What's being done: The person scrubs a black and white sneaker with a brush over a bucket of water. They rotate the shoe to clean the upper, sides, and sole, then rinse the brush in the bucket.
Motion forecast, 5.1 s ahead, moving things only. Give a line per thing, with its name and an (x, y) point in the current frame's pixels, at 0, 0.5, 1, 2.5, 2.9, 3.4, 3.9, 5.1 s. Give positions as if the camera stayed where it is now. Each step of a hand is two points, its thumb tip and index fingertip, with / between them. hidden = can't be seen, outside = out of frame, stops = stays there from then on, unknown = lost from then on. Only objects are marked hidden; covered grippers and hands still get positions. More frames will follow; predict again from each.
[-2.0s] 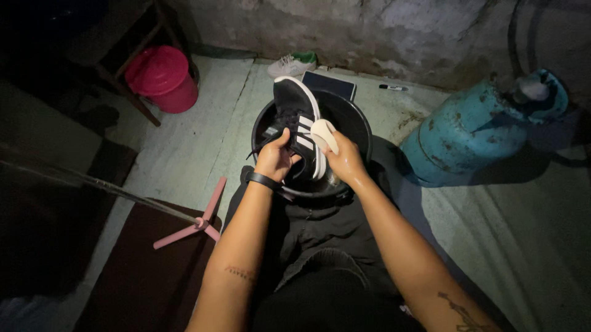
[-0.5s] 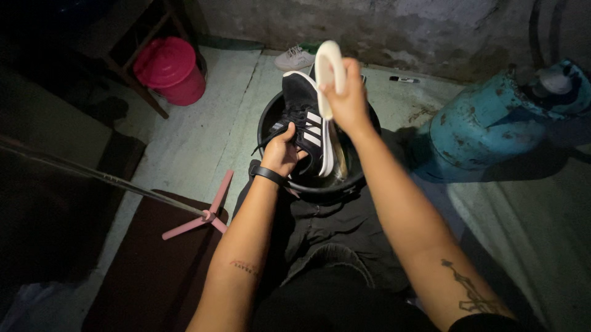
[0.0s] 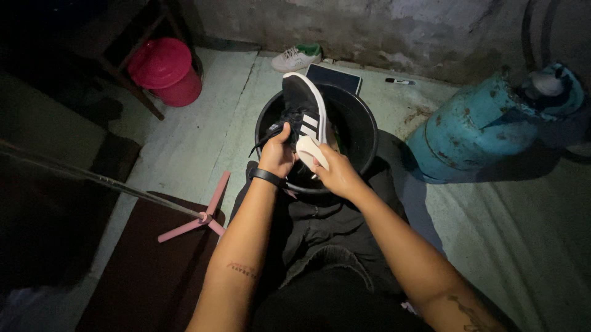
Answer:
white scrub brush: (311, 153) (320, 99) (299, 143) (328, 132) (326, 85) (298, 156) (312, 110) (315, 103)
right hand: (314, 167)/(315, 148) (318, 112)/(325, 99) (308, 156)/(309, 142) (329, 143)/(330, 133) (320, 101)/(334, 85) (306, 170)/(304, 148) (312, 125)/(317, 113) (311, 119)/(319, 105)

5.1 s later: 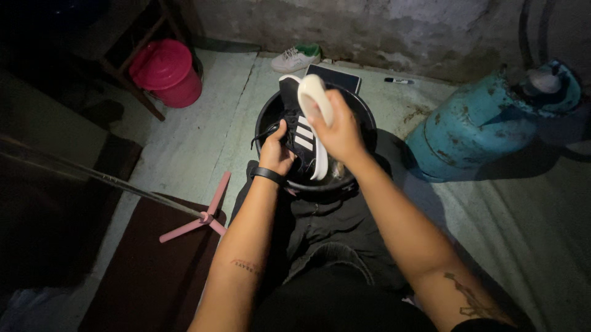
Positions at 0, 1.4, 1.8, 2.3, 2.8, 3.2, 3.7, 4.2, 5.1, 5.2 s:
black sneaker with white stripes: (301, 130) (302, 109) (303, 124) (303, 116) (304, 125) (305, 125) (296, 126) (305, 129) (287, 106) (287, 104)
white scrub brush: (315, 101) (276, 133) (331, 125) (285, 144) (331, 124) (338, 117) (310, 111) (345, 132) (327, 99) (323, 79)
left hand: (284, 120)/(299, 119) (281, 127)/(292, 125) (291, 121)/(303, 121) (284, 123)/(292, 129) (290, 124)/(302, 124) (295, 126)/(302, 123) (295, 127)/(304, 128) (303, 131)/(305, 127) (283, 117)/(286, 106) (287, 120)/(288, 112)
right hand: (312, 117)/(320, 103) (285, 149)/(282, 126) (330, 135)/(339, 125) (298, 159)/(292, 147) (330, 135)/(336, 124) (331, 125)/(341, 115) (311, 127)/(318, 106) (344, 139)/(353, 136) (319, 112)/(330, 105) (316, 97)/(328, 90)

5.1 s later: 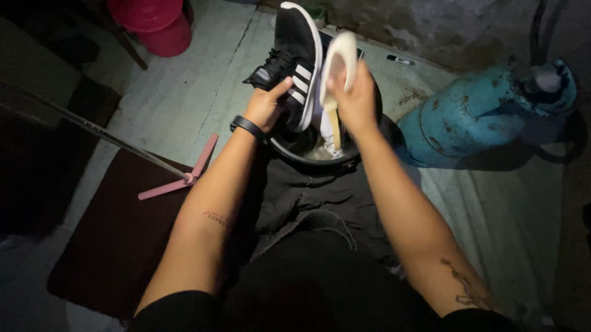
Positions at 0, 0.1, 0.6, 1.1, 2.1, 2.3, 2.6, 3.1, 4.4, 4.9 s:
black sneaker with white stripes: (295, 68) (293, 67) (334, 66) (314, 72) (291, 86) (294, 87) (300, 91) (295, 74) (305, 98) (293, 92)
white scrub brush: (339, 66) (339, 43) (360, 101) (362, 83) (292, 63) (323, 93) (336, 92) (288, 85) (330, 82) (314, 72)
left hand: (289, 80)/(292, 68) (292, 85)/(293, 76) (323, 90)/(326, 77) (297, 81)/(307, 76) (277, 78)/(284, 70) (276, 79)/(284, 72) (281, 79)/(286, 73) (283, 84)/(286, 75) (296, 94)/(292, 80) (292, 91)/(292, 80)
right hand: (329, 80)/(341, 74) (327, 63)/(341, 57) (355, 95)/(363, 94) (323, 122)/(346, 84) (289, 79)/(299, 54) (321, 106)/(334, 85) (330, 106)/(340, 97) (289, 103)/(295, 89) (325, 97)/(340, 73) (303, 91)/(318, 86)

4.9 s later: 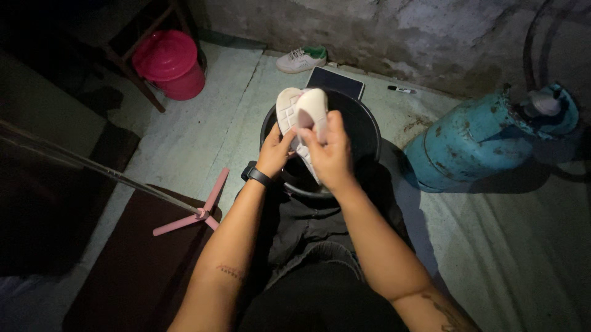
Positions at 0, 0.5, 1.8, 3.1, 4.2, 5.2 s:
black sneaker with white stripes: (295, 131) (305, 133) (303, 131) (310, 145) (310, 139) (313, 137)
white scrub brush: (311, 114) (338, 137) (335, 142) (305, 112) (302, 95) (333, 115)
left hand: (294, 130)/(294, 119) (296, 127)/(296, 120) (290, 125)/(291, 117) (311, 145)/(294, 114) stops
right hand: (303, 132)/(317, 126) (337, 148)/(344, 138) (331, 154)/(337, 143) (309, 129)/(312, 106) (304, 114)/(306, 90) (327, 129)/(332, 98)

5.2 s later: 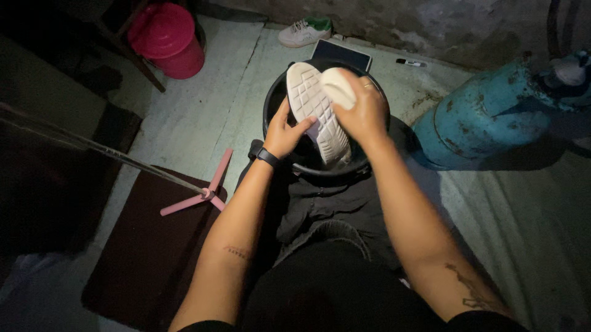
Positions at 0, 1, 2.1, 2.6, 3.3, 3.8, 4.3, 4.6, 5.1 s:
black sneaker with white stripes: (317, 113) (317, 116) (317, 115) (312, 110) (308, 109) (307, 95) (301, 91) (305, 94) (305, 100)
white scrub brush: (338, 88) (301, 96) (332, 78) (344, 93) (332, 129) (339, 119) (306, 105) (317, 134) (305, 84)
left hand: (314, 119)/(300, 88) (313, 121)/(305, 97) (314, 121)/(301, 89) (303, 108)/(297, 98) (297, 102)/(295, 102) (298, 105)/(283, 78) (293, 100)/(278, 76) stops
right hand: (332, 103)/(337, 69) (307, 117)/(309, 77) (323, 95)/(334, 60) (339, 113)/(350, 76) (335, 145)/(340, 122) (335, 130)/(343, 112) (310, 120)/(314, 94) (323, 146)/(320, 133) (318, 96)/(311, 71)

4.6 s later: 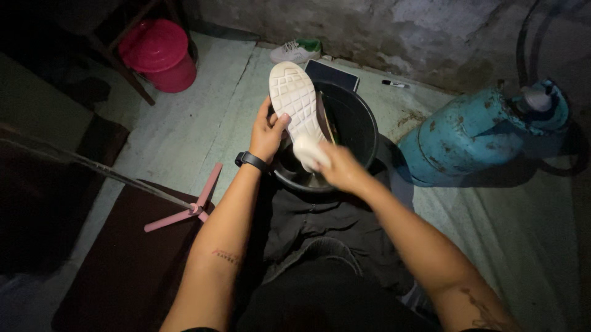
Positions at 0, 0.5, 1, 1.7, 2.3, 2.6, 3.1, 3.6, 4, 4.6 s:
black sneaker with white stripes: (298, 113) (298, 119) (299, 115) (327, 126) (355, 133) (333, 106) (327, 122) (304, 108) (296, 106) (303, 107)
white scrub brush: (310, 152) (299, 104) (306, 142) (332, 110) (417, 81) (388, 98) (365, 100) (348, 119) (336, 123) hidden
left hand: (286, 117)/(273, 95) (285, 117)/(272, 95) (289, 121)/(278, 97) (327, 134)/(317, 114) (338, 144)/(346, 124) (339, 139)/(351, 131) (319, 156)/(324, 152) (311, 119)/(293, 102) (293, 121)/(287, 120) (309, 134)/(301, 122)
right hand: (316, 164)/(313, 151) (311, 116)/(305, 92) (327, 152)/(312, 142) (318, 142)/(330, 122) (384, 101)/(399, 92) (398, 100)/(381, 98) (346, 119)/(351, 106) (318, 139)/(331, 123) (336, 133)/(333, 131) (294, 182)/(290, 174)

